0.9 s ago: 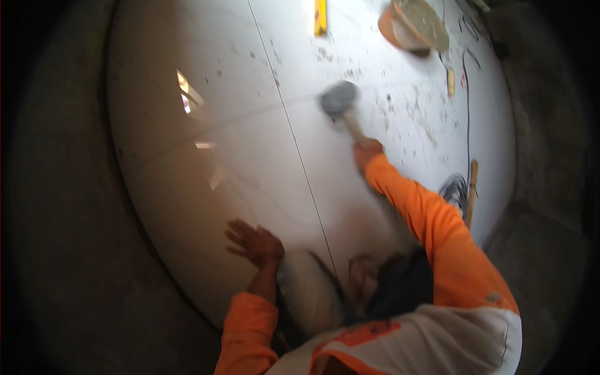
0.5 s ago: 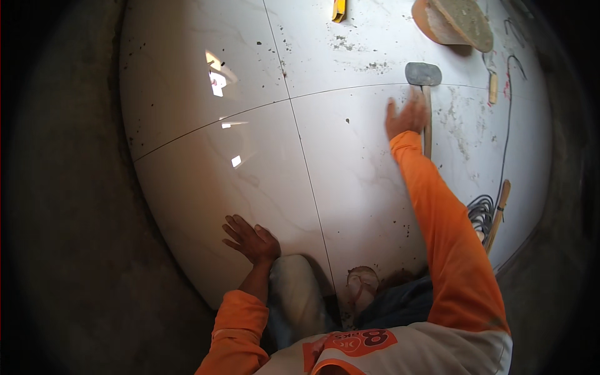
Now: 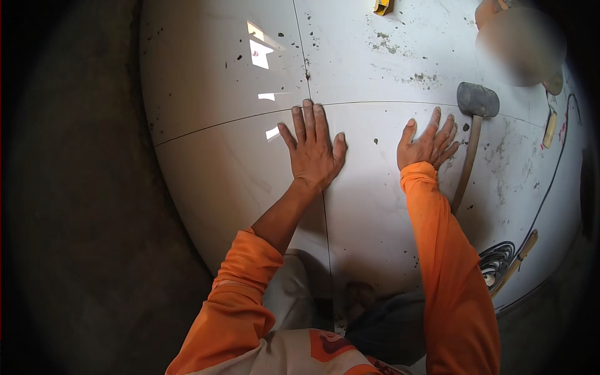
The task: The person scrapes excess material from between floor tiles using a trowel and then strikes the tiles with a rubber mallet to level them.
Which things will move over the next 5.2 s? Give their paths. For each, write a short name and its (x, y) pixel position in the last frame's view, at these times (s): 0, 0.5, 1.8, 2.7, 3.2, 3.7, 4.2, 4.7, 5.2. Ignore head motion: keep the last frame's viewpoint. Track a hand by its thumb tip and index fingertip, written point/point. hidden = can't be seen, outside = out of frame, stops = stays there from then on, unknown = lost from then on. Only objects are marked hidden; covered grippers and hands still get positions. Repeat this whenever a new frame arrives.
narrow pointed steel trowel: hidden hidden hidden (413, 303) (413, 303) (410, 300) (407, 297) (406, 303) (369, 259)
left hand: (339, 137)/(313, 108) (319, 137)/(309, 104) (345, 159)/(326, 124) (351, 176)/(342, 144) (292, 314)/(303, 296) (296, 290)/(296, 280) (401, 296)/(406, 286) (402, 294)/(402, 287) (406, 292)/(411, 285)
right hand: (412, 123)/(438, 109) (414, 123)/(440, 109) (410, 132)/(433, 113) (460, 307)/(456, 305) (447, 314)/(449, 315) (406, 304)/(417, 302) (398, 308)/(404, 306) (395, 312)/(405, 311) (386, 333)/(392, 327)

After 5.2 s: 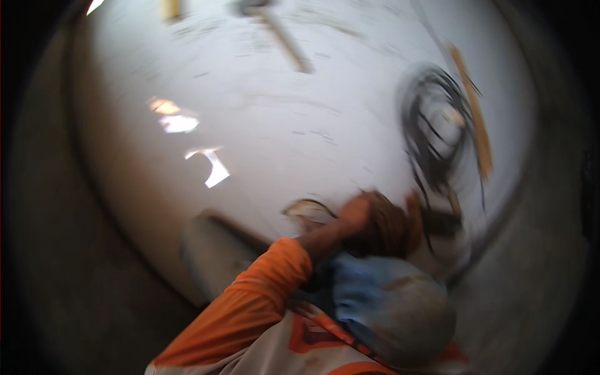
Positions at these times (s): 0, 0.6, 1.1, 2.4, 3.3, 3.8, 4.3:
narrow pointed steel trowel: (278, 179) (132, 126) (110, 181) (159, 108) (160, 100) (162, 96) (165, 93)
left hand: (372, 204)/(373, 194) (131, 159)/(118, 161) (127, 169)/(115, 180) (132, 161)/(116, 164) (134, 145)/(122, 149) (129, 143)/(121, 148) (133, 139)/(119, 148)
right hand: (410, 279)/(411, 267) (141, 121)/(142, 114) (112, 175)/(112, 171) (163, 99)/(158, 99) (161, 92)/(164, 86) (144, 104)/(141, 107) (166, 86)/(165, 87)

